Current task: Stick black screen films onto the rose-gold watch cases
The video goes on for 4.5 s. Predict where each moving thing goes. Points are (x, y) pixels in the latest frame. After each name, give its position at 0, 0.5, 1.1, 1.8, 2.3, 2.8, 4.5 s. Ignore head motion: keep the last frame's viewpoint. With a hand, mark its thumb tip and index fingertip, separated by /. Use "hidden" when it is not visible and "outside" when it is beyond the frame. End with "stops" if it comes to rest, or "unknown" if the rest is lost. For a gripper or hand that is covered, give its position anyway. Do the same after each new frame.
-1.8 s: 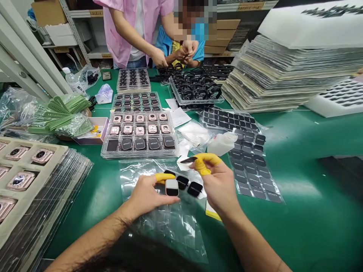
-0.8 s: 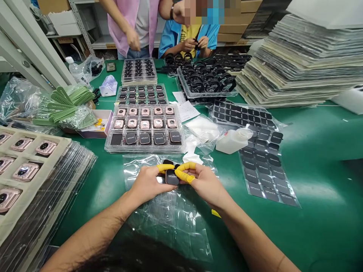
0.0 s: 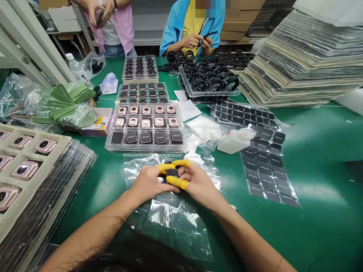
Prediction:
rose-gold watch case: (172, 175) (172, 177) (115, 140) (116, 137) stops
rose-gold watch case: (119, 122) (119, 122) (119, 122) (146, 144) (168, 171) (169, 170) (164, 166)
black screen film: (172, 174) (172, 177) (115, 140) (116, 137) stops
clear backing strip with black films: (168, 163) (169, 165) (170, 166) (172, 167) (178, 170) (184, 174) (182, 161)
small white wiping cloth: (193, 157) (193, 157) hidden hidden hidden hidden (196, 149)
left hand: (179, 190)/(174, 168) (179, 190)/(176, 171) (171, 176)/(172, 175) (180, 185)/(175, 167) (177, 182)/(173, 164) (177, 183)/(172, 163) (171, 173)/(164, 160)
right hand: (167, 177)/(172, 166) (167, 171)/(168, 165) (121, 135)/(121, 134) (130, 141)/(145, 139) (169, 162)/(174, 166) unknown

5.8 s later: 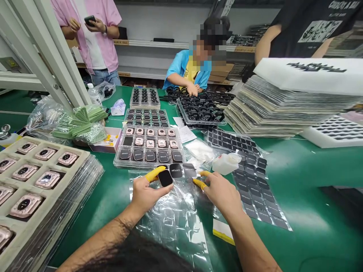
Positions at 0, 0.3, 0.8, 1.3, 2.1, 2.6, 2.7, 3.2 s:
rose-gold watch case: (165, 178) (167, 182) (164, 179) (169, 184) (173, 190) stops
black screen film: hidden (191, 177) (190, 180) (179, 187) (173, 190) stops
clear backing strip with black films: (181, 171) (181, 176) (183, 178) (179, 184) hidden hidden hidden hidden
left hand: (171, 185)/(164, 171) (173, 188)/(167, 173) (172, 187)/(166, 171) (175, 195)/(173, 178) (176, 199)/(176, 182) stops

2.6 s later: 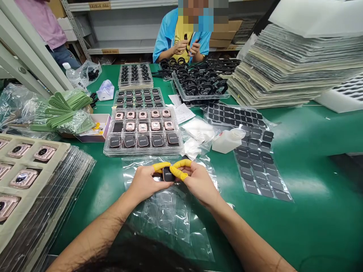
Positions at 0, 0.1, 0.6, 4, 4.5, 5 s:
rose-gold watch case: (168, 175) (168, 175) (168, 174) (117, 129) stops
rose-gold watch case: (130, 127) (130, 127) (130, 127) (138, 128) (138, 130) (169, 170)
black screen film: (168, 175) (169, 175) (168, 173) (117, 129) stops
clear backing strip with black films: hidden hidden hidden (173, 175) (172, 174) (160, 173)
left hand: (171, 183)/(172, 166) (171, 184)/(172, 166) (170, 185)/(171, 168) (171, 177)/(174, 170) (170, 177)/(173, 168) (175, 183)/(169, 159)
right hand: (165, 170)/(172, 169) (165, 170)/(172, 169) (161, 177)/(169, 160) (130, 131)/(133, 129) (123, 137)/(138, 131) (158, 169)/(164, 167)

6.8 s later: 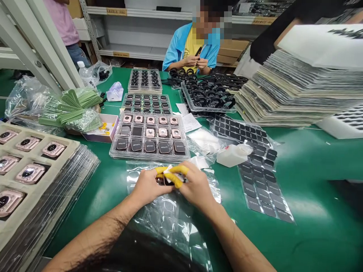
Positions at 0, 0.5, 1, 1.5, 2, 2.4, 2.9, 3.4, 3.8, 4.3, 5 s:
rose-gold watch case: (168, 178) (169, 177) (163, 170) (169, 178) (167, 175) (170, 180) stops
black screen film: hidden (181, 175) (178, 170) (183, 173) (195, 177) (171, 180) stops
clear backing strip with black films: (161, 181) (181, 177) (183, 172) (183, 175) (181, 173) hidden hidden hidden hidden hidden (162, 182)
small white wiping cloth: (168, 170) (184, 166) stops
left hand: (173, 188)/(173, 173) (174, 185)/(171, 170) (174, 181)/(166, 164) (173, 184)/(172, 169) (171, 183)/(170, 167) (171, 188)/(173, 170) (172, 189)/(174, 171) (171, 188)/(173, 171) (171, 188)/(173, 171) (171, 188)/(173, 171) (174, 192)/(175, 177)
right hand: (175, 171)/(174, 173) (182, 174)/(181, 168) (196, 168)/(196, 171) (181, 169)/(182, 168) (195, 171)/(195, 170) (169, 178)/(175, 176) (170, 177)/(174, 176) (170, 176)/(174, 176) (170, 176)/(174, 176) (169, 175)/(175, 175) (166, 177)/(169, 167)

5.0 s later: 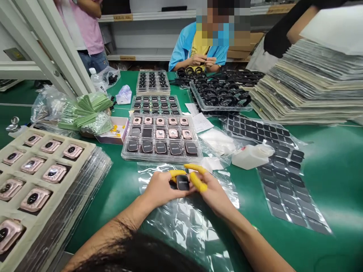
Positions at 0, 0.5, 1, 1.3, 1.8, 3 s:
rose-gold watch case: (183, 182) (161, 133) (148, 133) stops
rose-gold watch case: (161, 134) (160, 134) (160, 134) (173, 143) (180, 179) (180, 179)
black screen film: (183, 182) (161, 133) (148, 133) stops
clear backing strip with black films: (174, 184) (186, 174) (185, 175) (184, 174) (171, 180) (172, 182)
small white wiping cloth: (198, 167) (198, 167) (198, 167) (198, 167) (198, 167) (186, 177)
left hand: (186, 195)/(187, 179) (183, 183)/(188, 171) (185, 179)/(187, 172) (190, 186)/(187, 173) (187, 191)/(185, 172) (187, 193)/(184, 174)
right hand: (179, 179)/(180, 169) (158, 131)/(161, 131) (153, 136)/(161, 134) (166, 150)/(174, 147) (184, 175)/(186, 178) (183, 178)/(177, 179)

